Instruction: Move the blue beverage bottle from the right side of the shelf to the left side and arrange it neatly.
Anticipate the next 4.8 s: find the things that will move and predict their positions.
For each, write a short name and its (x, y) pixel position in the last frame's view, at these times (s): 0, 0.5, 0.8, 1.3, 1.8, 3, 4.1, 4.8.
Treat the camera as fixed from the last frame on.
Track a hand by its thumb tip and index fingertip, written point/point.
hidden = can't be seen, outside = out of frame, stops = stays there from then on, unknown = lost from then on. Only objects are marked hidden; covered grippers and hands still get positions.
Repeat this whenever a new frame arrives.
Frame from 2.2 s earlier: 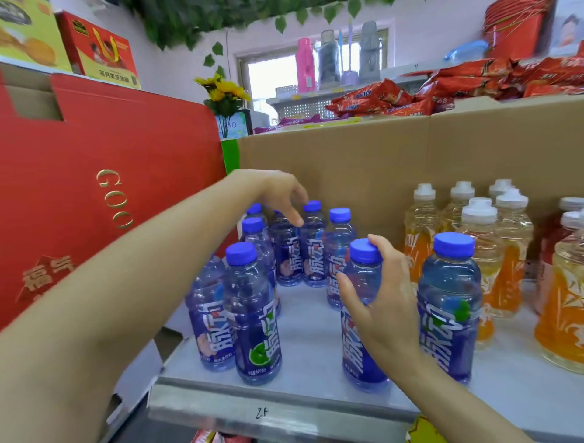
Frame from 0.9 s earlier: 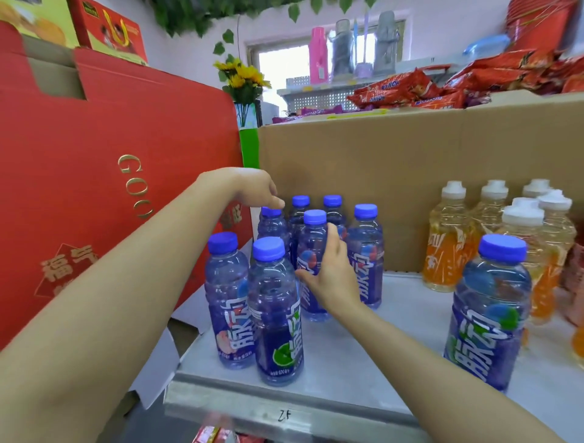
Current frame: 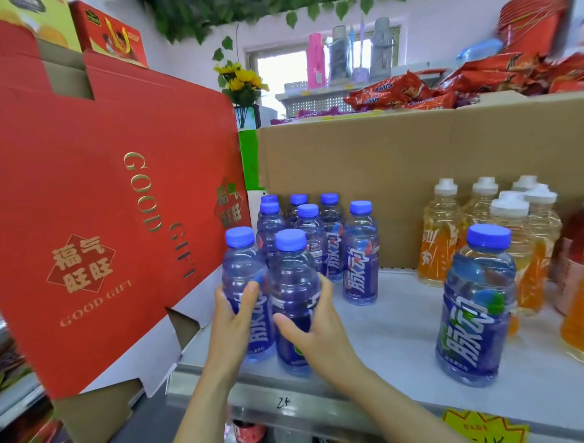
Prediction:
blue bottle with peach label: (246, 294) (280, 290) (264, 282) (252, 262) (252, 262) (253, 283) (271, 289) (355, 298)
blue bottle with lime label: (296, 301) (332, 289) (307, 291) (291, 289) (291, 289) (291, 289) (321, 284) (409, 280)
blue bottle with peach label: (360, 253) (360, 253) (360, 253) (360, 253) (345, 253) (344, 246) stops
left hand: (255, 281)/(248, 268) (290, 281)/(282, 263) (275, 270)/(265, 257) (316, 273)/(235, 231) (315, 290)/(246, 239) (265, 280)/(255, 275) (286, 287)/(272, 281) (345, 291)/(337, 282)
right hand: (279, 318)/(302, 274) (315, 300)/(339, 264) (288, 303)/(315, 265) (367, 261)/(402, 236) (330, 283)/(354, 262) (455, 317)/(517, 273) (303, 300)/(348, 263) (356, 268)/(380, 222)

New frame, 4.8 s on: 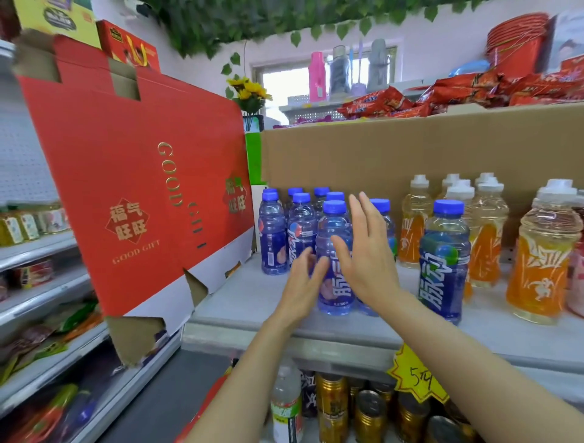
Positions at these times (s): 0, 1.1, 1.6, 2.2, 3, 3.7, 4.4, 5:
blue bottle with peach label: (335, 258) (327, 264) (326, 259) (327, 257) (328, 257) (310, 258) (257, 248) (254, 236)
blue bottle with lime label: (383, 247) (383, 247) (383, 247) (383, 247) (383, 247) (376, 256) (296, 249) (292, 248)
blue bottle with peach label: (302, 234) (302, 234) (293, 233) (281, 229) (246, 211) stops
blue bottle with peach label: (273, 233) (259, 232) (231, 208) stops
blue bottle with peach label: (335, 208) (335, 208) (335, 208) (335, 208) (316, 235) (308, 215) stops
left hand: (328, 256)/(323, 252) (282, 258)/(262, 246) (309, 212)/(289, 181) (314, 209)/(302, 191) (324, 209)/(320, 202) (332, 277)/(298, 236) (272, 264)/(251, 234) (297, 249)/(236, 219)
right hand: (336, 234)/(354, 198) (322, 226)/(336, 200) (323, 224)/(335, 199) (322, 225)/(335, 198) (321, 225)/(334, 197) (353, 265)/(403, 237) (281, 257)/(305, 247) (330, 257)/(359, 229)

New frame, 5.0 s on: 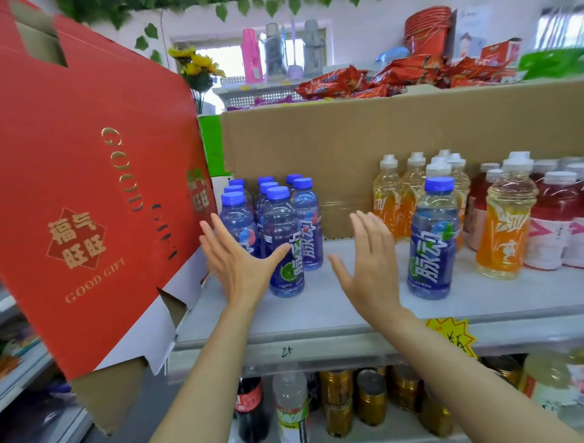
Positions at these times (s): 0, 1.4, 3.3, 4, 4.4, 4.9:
blue bottle with peach label: (238, 236) (242, 241) (242, 253) (242, 247) stops
blue bottle with lime label: (433, 238) (316, 240) stops
left hand: (289, 244)/(213, 218) (284, 261)/(218, 220) (211, 207)/(238, 216) (249, 248)/(239, 234) (294, 184)/(276, 186) (299, 175)/(295, 158)
right hand: (332, 248)/(357, 215) (298, 260)/(322, 235) (298, 232)/(326, 199) (306, 244)/(324, 212) (302, 244)/(336, 200) (355, 246)/(372, 213)

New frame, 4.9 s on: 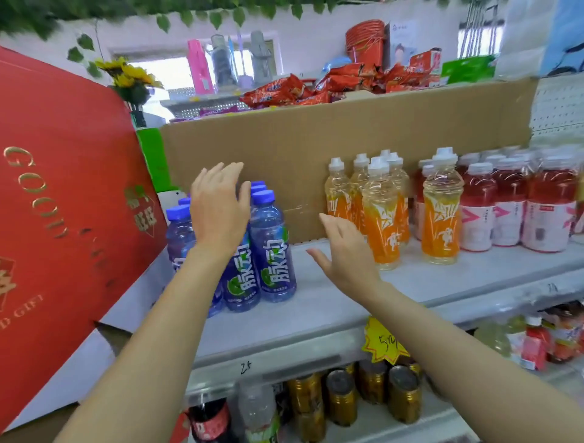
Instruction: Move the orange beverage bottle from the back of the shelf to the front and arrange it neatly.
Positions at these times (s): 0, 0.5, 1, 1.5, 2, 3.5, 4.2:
orange drink bottle with white cap: (382, 215) (382, 215) (356, 224) (364, 225) (412, 221) (365, 215) (327, 216)
orange drink bottle with white cap: (442, 206) (442, 206) (437, 209) (431, 214) (465, 208) stops
left hand: (245, 183)/(239, 166) (413, 196)/(357, 182) (369, 210)/(340, 188) (379, 211)/(350, 189) (435, 201)/(393, 182) (383, 181)/(345, 170) (338, 192)/(310, 180)
right hand: (309, 248)/(323, 215) (432, 210)/(466, 175) (422, 198)/(455, 164) (418, 201)/(447, 168) (461, 195)/(488, 164) (351, 212)/(359, 185) (373, 210)/(399, 196)

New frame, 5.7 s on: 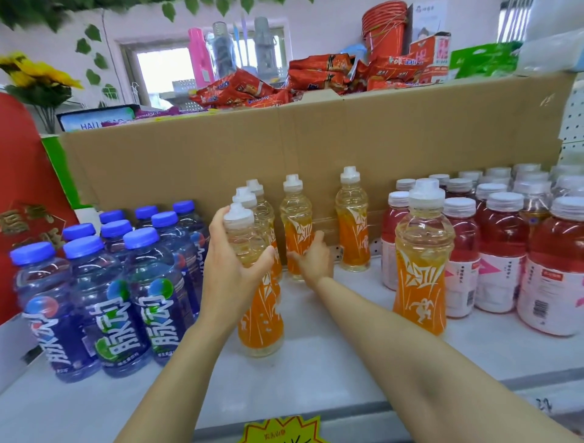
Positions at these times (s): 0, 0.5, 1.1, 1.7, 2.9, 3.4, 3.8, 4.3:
orange drink bottle with white cap: (422, 263) (422, 263) (422, 263) (422, 263) (312, 262) (310, 256) stops
orange drink bottle with white cap: (252, 281) (251, 281) (252, 281) (257, 277) (250, 268) (267, 263) stops
orange drink bottle with white cap: (297, 227) (293, 199) stops
orange drink bottle with white cap: (352, 219) (353, 219) (321, 243) (299, 239) (294, 216) stops
left hand: (273, 247)/(234, 203) (278, 268)/(223, 220) (269, 292)/(238, 270) (273, 284)/(246, 267) (267, 282)/(240, 278) (290, 271)/(264, 263) (290, 272)/(254, 265) (377, 245)/(359, 217)
right hand: (289, 249)/(309, 238) (335, 237)/(373, 221) (309, 265)/(343, 252) (292, 263)/(317, 250) (294, 288)/(318, 260) (296, 278)/(314, 254) (295, 277)/(317, 254) (426, 276)/(433, 247)

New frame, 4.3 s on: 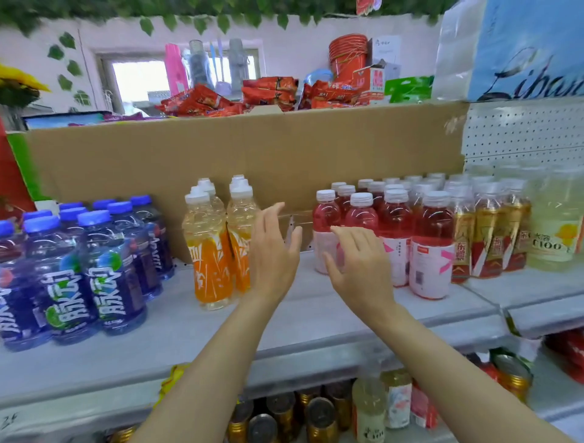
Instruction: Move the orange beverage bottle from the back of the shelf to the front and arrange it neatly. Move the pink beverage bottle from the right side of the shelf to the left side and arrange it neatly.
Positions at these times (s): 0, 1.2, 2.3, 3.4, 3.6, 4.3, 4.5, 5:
pink drink bottle with white cap: (361, 228) (313, 240) (319, 201) stops
pink drink bottle with white cap: (433, 246) (432, 245) (434, 248) (373, 253) (327, 249) (304, 258) (303, 259) (301, 240)
pink drink bottle with white cap: (327, 232) (327, 232) (327, 232) (327, 232) (327, 232) (318, 225) (317, 224) (324, 213)
left hand: (295, 227)/(282, 205) (313, 231)/(280, 219) (336, 212)/(295, 215) (399, 229)/(376, 213) (348, 222)/(327, 206) (316, 235)/(298, 216) (322, 243)/(295, 216) (315, 229)/(289, 207)
right hand: (330, 250)/(336, 228) (410, 229)/(446, 194) (416, 233)/(441, 205) (362, 256)/(377, 215) (360, 233)/(361, 210) (308, 197)/(309, 192) (309, 196)/(310, 188) (330, 212)/(327, 199)

